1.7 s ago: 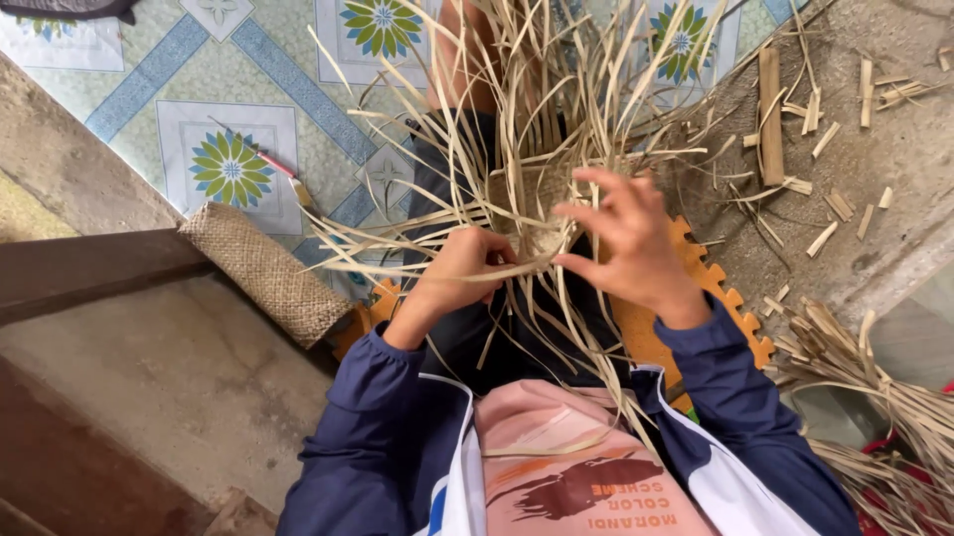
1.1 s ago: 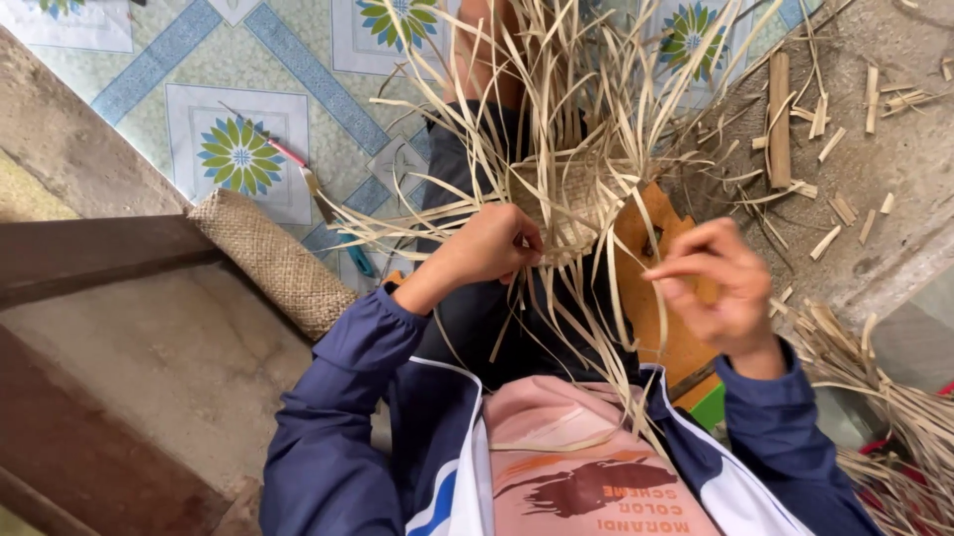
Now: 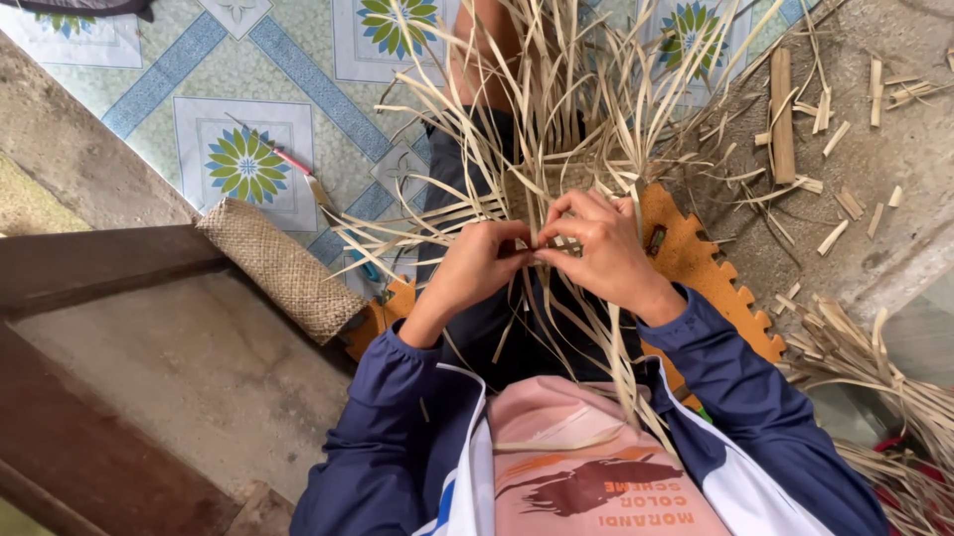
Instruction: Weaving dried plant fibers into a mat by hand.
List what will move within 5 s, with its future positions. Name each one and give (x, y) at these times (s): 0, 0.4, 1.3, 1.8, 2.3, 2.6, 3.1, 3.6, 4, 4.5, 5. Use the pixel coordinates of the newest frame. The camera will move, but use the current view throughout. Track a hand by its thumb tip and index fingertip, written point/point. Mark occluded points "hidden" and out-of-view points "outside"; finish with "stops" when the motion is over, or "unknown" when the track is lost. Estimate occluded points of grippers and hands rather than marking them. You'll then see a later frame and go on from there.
left hand: (527, 258)/(532, 250) (526, 263)/(525, 258) (519, 255)/(517, 261) (522, 253)/(519, 259) (522, 255)/(517, 261) (523, 255)/(516, 261) (523, 257)/(518, 265) (533, 264)/(529, 266) (538, 264)/(538, 262) stops
right hand: (543, 250)/(549, 244) (535, 242)/(540, 234) (538, 271)/(530, 277) (560, 310)/(559, 312) (538, 273)/(546, 266) (536, 270)/(548, 262) (540, 264)/(544, 274) (555, 252)/(550, 255) (559, 247)/(559, 248) (548, 247)/(565, 241) (557, 249)/(568, 262)

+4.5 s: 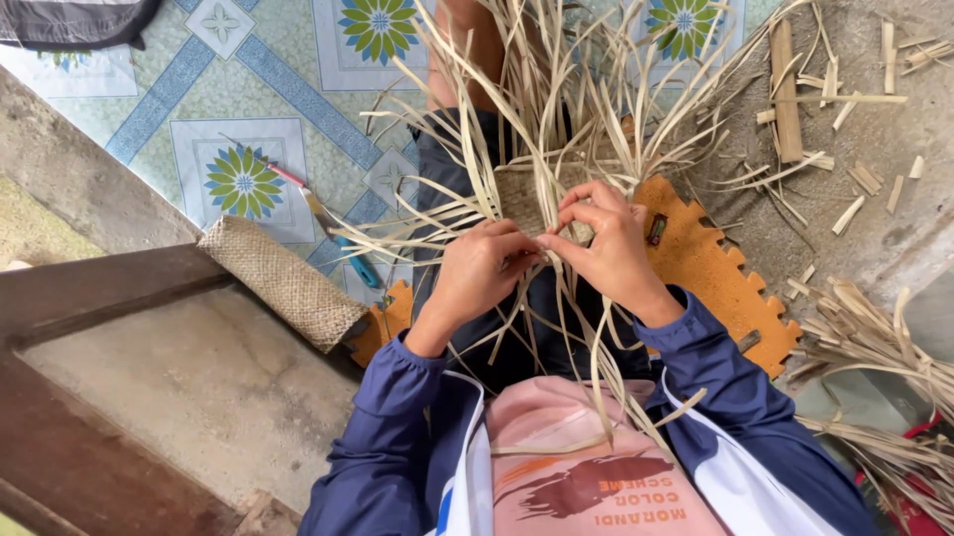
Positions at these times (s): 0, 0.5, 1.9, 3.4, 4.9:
right hand: (539, 242)/(556, 236) (547, 243)/(560, 256) (553, 246)/(546, 257) (563, 254)/(552, 236) (551, 257)/(551, 259)

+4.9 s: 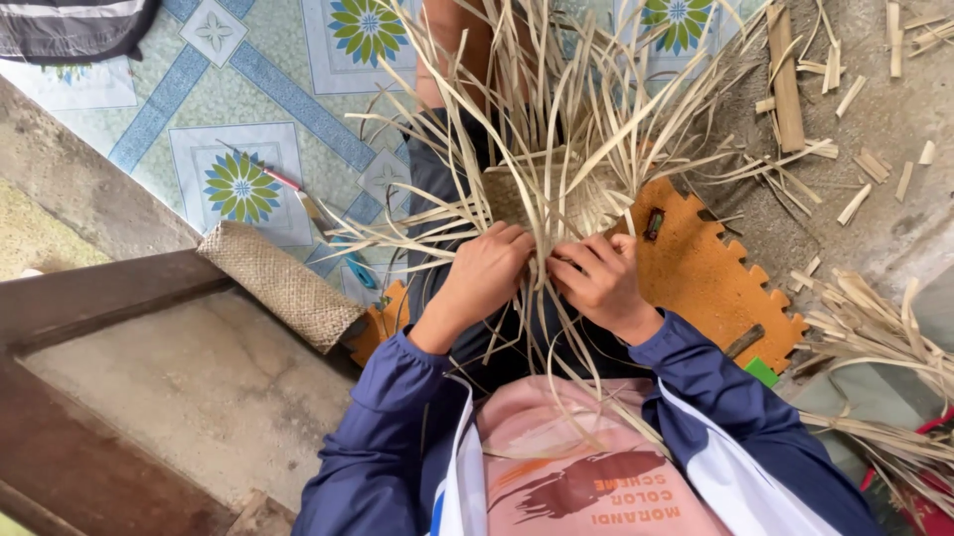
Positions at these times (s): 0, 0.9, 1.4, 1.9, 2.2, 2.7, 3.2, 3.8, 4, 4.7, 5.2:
left hand: (524, 255)/(520, 258) (530, 267)/(531, 260) (525, 263)/(523, 259) (528, 264)/(526, 262) (529, 266)/(536, 261) (520, 263)/(502, 260) (544, 272)/(534, 265) (516, 247)/(548, 233) (550, 243)/(555, 227) (546, 262)/(552, 251) (537, 270)/(526, 269)
right hand: (545, 259)/(545, 261) (553, 242)/(552, 226) (561, 268)/(554, 264) (559, 275)/(548, 275) (560, 249)/(560, 246) (556, 258)/(551, 245) (519, 276)/(552, 271) (630, 390)/(617, 379) (711, 385)/(698, 375) (557, 270)/(556, 273) (566, 298)/(564, 297)

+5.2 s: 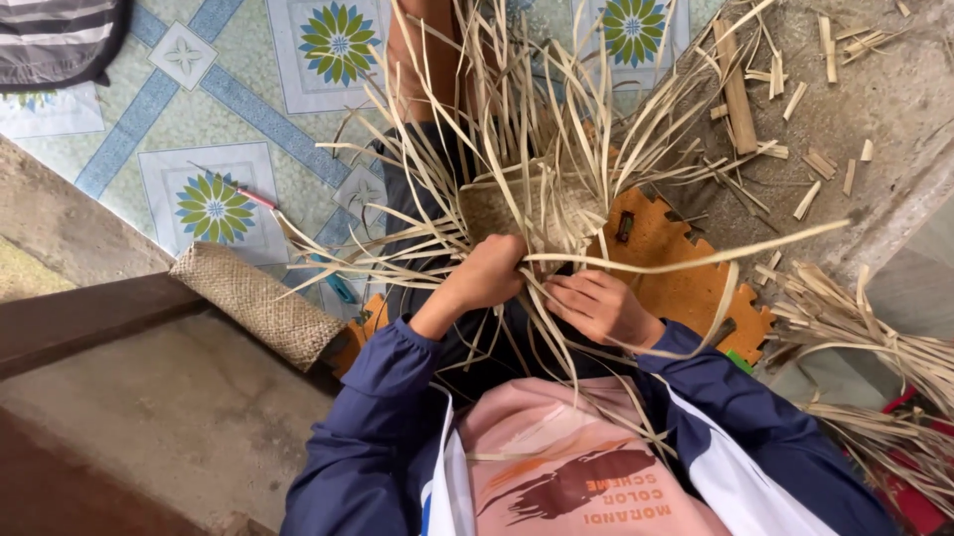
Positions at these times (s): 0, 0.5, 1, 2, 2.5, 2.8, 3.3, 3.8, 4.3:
left hand: (516, 274)/(506, 273) (514, 280)/(525, 266) (530, 286)/(541, 275) (542, 270)/(540, 257) (524, 269)/(523, 268) (534, 260)/(526, 258) (473, 180)/(470, 202) (451, 149)/(462, 162) (558, 256)/(551, 258)
right hand: (546, 299)/(545, 298) (548, 281)/(547, 276) (546, 229)/(570, 227) (549, 266)/(560, 269) (543, 283)/(561, 264) (536, 296)/(515, 304) (624, 388)/(627, 388) (713, 299)/(739, 285) (561, 237)/(570, 220)

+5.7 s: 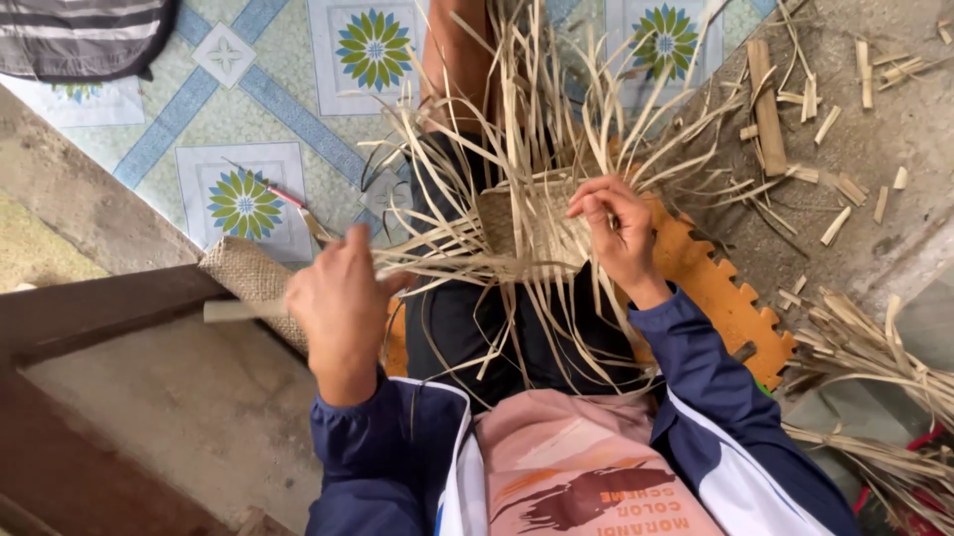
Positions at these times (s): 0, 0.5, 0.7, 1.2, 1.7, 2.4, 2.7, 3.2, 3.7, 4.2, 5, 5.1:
left hand: (407, 285)/(364, 244) (516, 277)/(503, 274) (510, 275)/(493, 279) (509, 266)/(501, 270) (515, 279)/(509, 257) (515, 266)/(517, 264) (514, 262)/(516, 260) (513, 265)/(515, 268) (515, 262)/(515, 271) (514, 258)/(512, 267) (526, 273)/(529, 271) (524, 270)/(526, 267)
right hand: (583, 197)/(568, 217) (569, 191)/(538, 218) (548, 202)/(537, 232) (548, 259)/(603, 184) (526, 266)/(577, 172) (528, 246)/(535, 249) (522, 239)/(535, 238) (521, 267)/(536, 281) (504, 353)/(502, 351) (522, 275)/(520, 264) (538, 255)/(545, 247) (543, 244)/(554, 243)

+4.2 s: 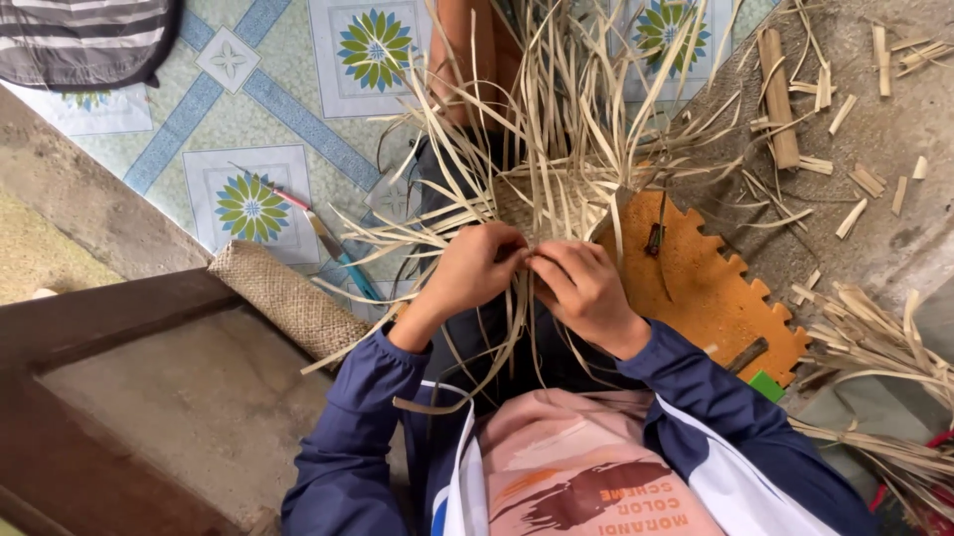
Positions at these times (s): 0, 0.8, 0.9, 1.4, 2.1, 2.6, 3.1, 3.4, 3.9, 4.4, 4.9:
partly woven fiber mat with loose strands: (555, 208) (551, 210) (549, 210) (556, 218) (549, 223) (545, 228) (547, 226) (551, 221) (550, 218) (547, 221) (544, 225)
left hand: (521, 251)/(520, 260) (533, 266)/(536, 264) (532, 263)/(534, 261) (532, 272)/(527, 275) (532, 274)/(520, 283) (533, 273)/(524, 284) (540, 275)/(525, 285) (543, 271)/(527, 279) (547, 274)/(540, 269) (528, 282)/(520, 285) (530, 276)/(529, 278)
right hand: (530, 268)/(527, 257) (545, 248)/(553, 240) (551, 237)/(562, 236) (531, 296)/(535, 305) (543, 282)/(542, 282) (552, 270)/(574, 219) (556, 297)/(538, 288) (558, 289)/(571, 269) (563, 259)/(572, 218) (552, 298)/(546, 292) (558, 295)/(562, 284)

